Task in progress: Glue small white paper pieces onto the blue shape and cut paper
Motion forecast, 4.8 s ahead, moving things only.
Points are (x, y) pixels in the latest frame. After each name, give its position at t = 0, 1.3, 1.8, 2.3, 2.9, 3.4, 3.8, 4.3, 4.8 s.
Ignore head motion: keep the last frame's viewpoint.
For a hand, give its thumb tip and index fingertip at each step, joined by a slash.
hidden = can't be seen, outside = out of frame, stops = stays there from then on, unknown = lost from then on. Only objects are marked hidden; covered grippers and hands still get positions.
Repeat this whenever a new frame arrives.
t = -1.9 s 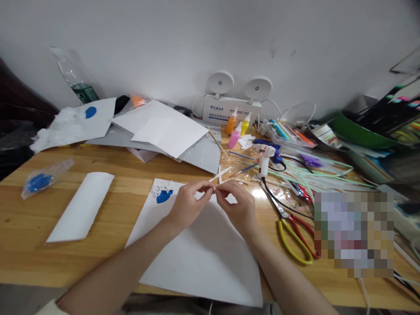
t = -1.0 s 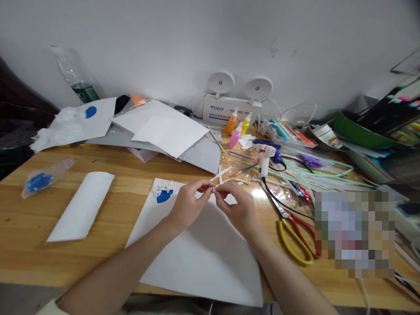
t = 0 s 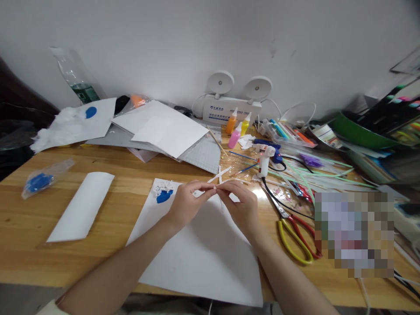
small rolled white paper piece: (216, 188) (220, 189) (220, 192) (221, 194) (216, 188) (207, 181) (204, 181) (203, 174) (206, 178)
white hot glue gun: (265, 158) (265, 158) (265, 158) (265, 158) (265, 157) (290, 152) (285, 166) (260, 184) (251, 195)
left hand: (216, 191)/(216, 187) (216, 194)/(220, 190) (218, 194)/(219, 193) (219, 196)/(219, 197) (215, 190)/(215, 191) (204, 178)/(205, 182) (200, 176)/(201, 180) (200, 173)/(201, 178) (203, 178)/(205, 182)
right hand: (221, 190)/(216, 191) (221, 194)/(221, 197) (223, 195)/(222, 198) (223, 198)/(223, 199) (261, 162)/(276, 157) (274, 151)/(272, 155) (273, 181)/(267, 174) (250, 199)/(243, 198) (237, 202)/(233, 212)

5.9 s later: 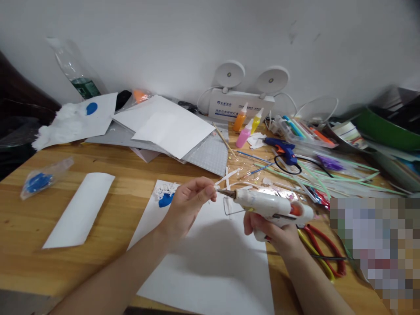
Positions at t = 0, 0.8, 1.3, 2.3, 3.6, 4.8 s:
small rolled white paper piece: (216, 188) (216, 188) (217, 189) (211, 191) (153, 195) (174, 196)
white hot glue gun: (270, 208) (272, 208) (272, 207) (280, 158) (288, 166) (293, 167)
left hand: (213, 188)/(215, 192) (213, 189)/(216, 192) (213, 188)/(216, 192) (209, 189)/(211, 194) (153, 195)/(157, 195) (174, 195)/(172, 200)
right hand: (250, 217)/(251, 231) (251, 217)/(256, 231) (251, 215)/(255, 230) (269, 158)/(271, 164) (284, 176)/(289, 196) (243, 186)/(240, 194)

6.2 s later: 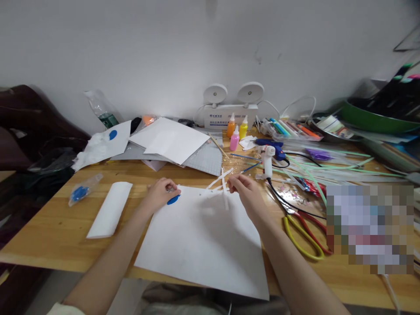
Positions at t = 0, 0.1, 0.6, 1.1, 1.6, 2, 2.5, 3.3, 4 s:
thin white paper strip: (220, 179) (220, 179) (220, 179) (220, 179) (220, 179) (220, 179) (220, 179) (217, 180) (203, 201)
left hand: (181, 190)/(176, 191) (181, 190)/(176, 191) (182, 191)/(176, 191) (174, 182)/(175, 183) (182, 192)/(180, 186) (175, 185)/(180, 187) (176, 186)/(181, 187) (205, 198)/(205, 191) (201, 207)/(201, 212)
right hand: (231, 178)/(230, 186) (231, 178)/(230, 186) (232, 178)/(231, 187) (232, 178)/(232, 186) (232, 179)/(231, 185) (233, 178)/(232, 184) (235, 178)/(234, 185) (232, 180)/(229, 183) (207, 211)/(200, 205)

